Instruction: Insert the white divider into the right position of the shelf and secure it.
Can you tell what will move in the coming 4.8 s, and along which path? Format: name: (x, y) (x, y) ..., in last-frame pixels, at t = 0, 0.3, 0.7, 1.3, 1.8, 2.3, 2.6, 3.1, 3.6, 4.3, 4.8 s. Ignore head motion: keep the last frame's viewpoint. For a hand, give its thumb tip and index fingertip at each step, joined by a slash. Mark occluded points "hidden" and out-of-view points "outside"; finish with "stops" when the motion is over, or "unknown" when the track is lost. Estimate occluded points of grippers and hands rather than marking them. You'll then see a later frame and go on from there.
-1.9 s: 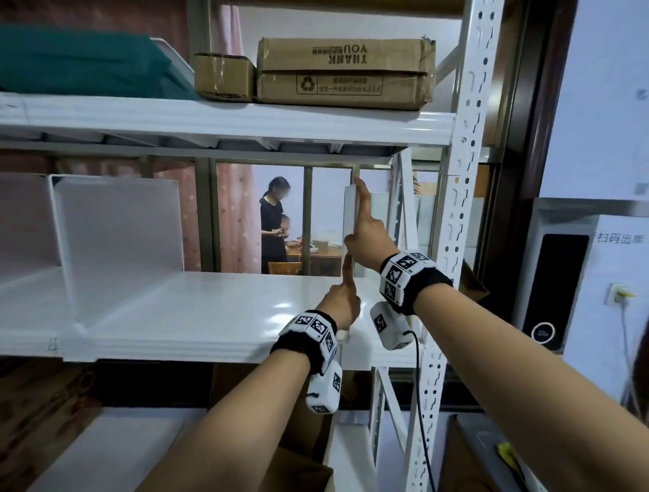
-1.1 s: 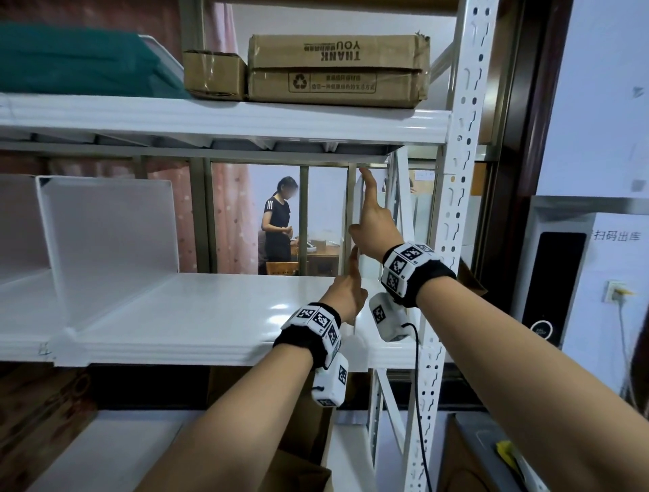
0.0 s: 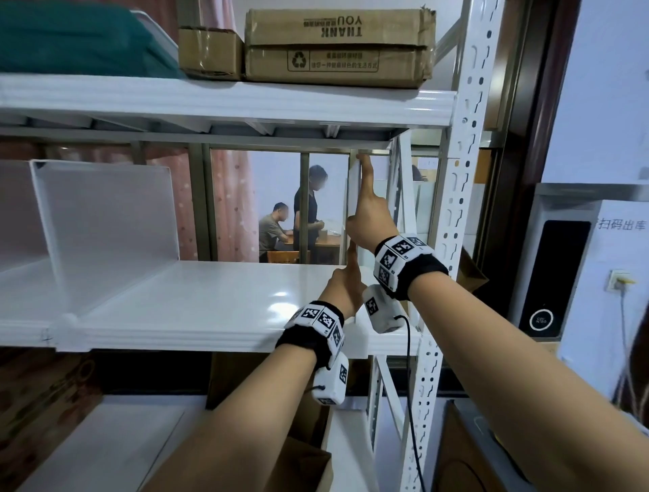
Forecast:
white translucent shelf divider: (353, 228) (353, 230) (350, 229) (349, 232) (347, 225) (345, 230) (351, 239) (352, 241) (353, 242) (349, 240) (295, 240)
left hand: (367, 291)/(351, 240) (371, 289)/(353, 240) (370, 300)/(355, 250) (367, 297)/(354, 256) (359, 269)/(351, 255) (364, 277)/(356, 263) (362, 287)/(353, 263) (334, 323)/(335, 354) (354, 329)/(348, 350) (349, 330)/(345, 344) (291, 327)/(284, 342)
right hand: (356, 221)/(366, 156) (359, 220)/(369, 157) (358, 222)/(373, 166) (355, 232)/(367, 170) (367, 213)/(366, 167) (366, 213)/(365, 169) (351, 213)/(370, 168) (368, 328)/(370, 337) (367, 330)/(367, 351) (358, 326)/(355, 343) (300, 325)/(299, 347)

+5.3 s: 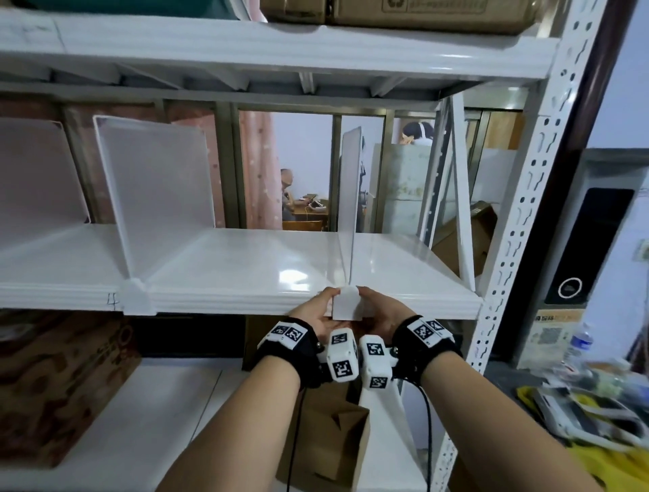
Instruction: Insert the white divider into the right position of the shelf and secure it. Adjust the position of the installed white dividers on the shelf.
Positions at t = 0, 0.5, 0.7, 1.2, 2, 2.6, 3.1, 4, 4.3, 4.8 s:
left hand: (347, 289)/(339, 302) (348, 291)/(337, 306) (348, 291)/(335, 309) (326, 246)/(333, 248) (363, 247)/(353, 221) (364, 248)/(355, 239) (356, 230)/(358, 231) (358, 239)/(350, 227) (360, 245)/(350, 217) (352, 252)/(353, 233)
right hand: (349, 291)/(345, 312) (350, 293)/(345, 304) (356, 291)/(352, 305) (370, 239)/(369, 249) (357, 158)/(353, 133) (368, 161)/(364, 133) (349, 147)/(356, 117) (348, 168)/(351, 129) (354, 166)/(360, 127) (358, 176)/(354, 129)

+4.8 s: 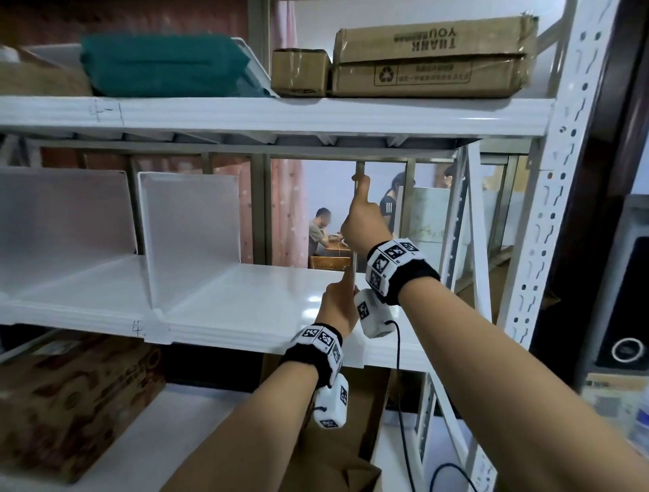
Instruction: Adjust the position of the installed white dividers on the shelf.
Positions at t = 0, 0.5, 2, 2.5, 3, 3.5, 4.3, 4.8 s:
white translucent shelf divider: (355, 254) (336, 247) stops
white translucent shelf divider: (193, 235) (193, 235) (173, 237) (170, 229) (171, 235) (169, 236) (171, 239) (157, 235)
left hand: (352, 297)/(355, 278) (292, 276)/(294, 271) (158, 278)/(156, 263) (143, 282)/(158, 259) (161, 275)/(159, 270) (150, 279)/(161, 265) (159, 277)/(166, 275) (115, 269)/(126, 271)
right hand: (359, 224)/(356, 182) (301, 191)/(325, 156) (148, 191)/(156, 171) (146, 206)/(158, 169) (135, 208)/(157, 169) (147, 209)/(154, 169) (150, 214)/(157, 170) (97, 178)/(114, 141)

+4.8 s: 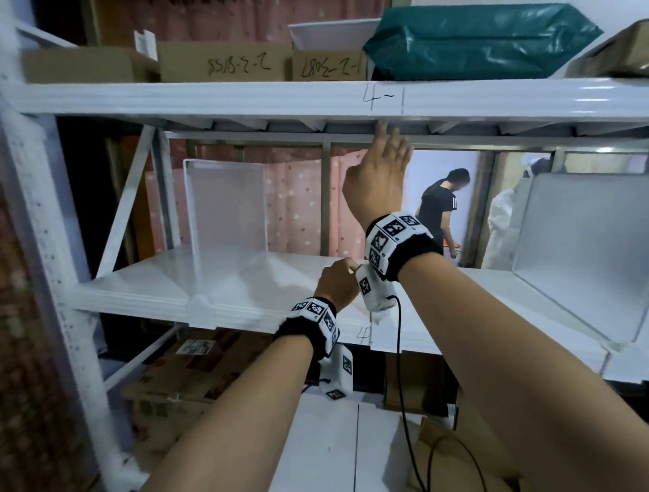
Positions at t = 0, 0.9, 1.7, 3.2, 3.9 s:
white translucent shelf divider: (227, 221) (216, 224) (205, 228) (215, 225) (204, 224)
left hand: (355, 273)/(356, 274) (208, 274)/(205, 241) (200, 269)/(204, 260) (194, 306)/(194, 326) (194, 302)/(194, 313)
right hand: (363, 173)/(385, 131) (189, 180)/(201, 159) (188, 193)/(192, 159) (224, 305)/(234, 317) (208, 301)/(200, 311)

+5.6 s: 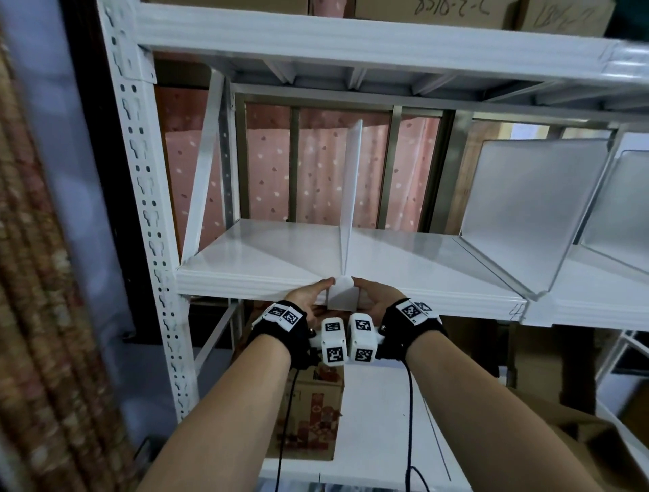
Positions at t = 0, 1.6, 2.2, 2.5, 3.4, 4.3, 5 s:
white translucent shelf divider: (529, 211) (560, 214) (557, 213) (553, 213) stops
white translucent shelf divider: (350, 198) (307, 188) stops
left hand: (343, 282)/(335, 295) (557, 297)/(541, 311) (557, 302)/(533, 311) (553, 303)/(523, 311) (554, 298)/(520, 320) (554, 299)/(535, 314) (554, 310)/(535, 320)
right hand: (344, 284)/(346, 294) (560, 298)/(547, 311) (555, 297)/(544, 313) (552, 298)/(552, 312) (556, 300)/(550, 315) (554, 299)/(540, 310) (566, 302)/(546, 326)

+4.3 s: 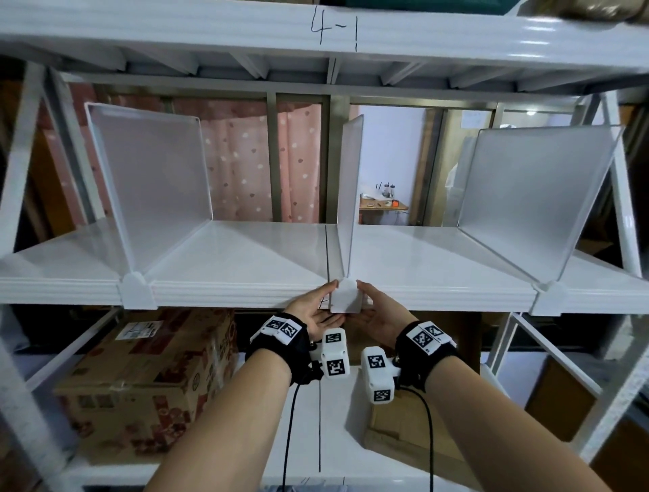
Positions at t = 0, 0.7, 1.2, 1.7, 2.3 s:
white translucent shelf divider: (532, 199) (532, 199) (532, 199) (538, 201) (550, 200)
white translucent shelf divider: (349, 195) (350, 195) (363, 191) stops
left hand: (345, 284)/(337, 300) (347, 296)/(344, 307) (507, 310)/(489, 328) (570, 291)/(545, 304) (530, 308)/(519, 316)
right hand: (354, 284)/(348, 296) (363, 287)/(354, 313) (509, 298)/(497, 328) (569, 290)/(552, 308) (562, 299)/(547, 307)

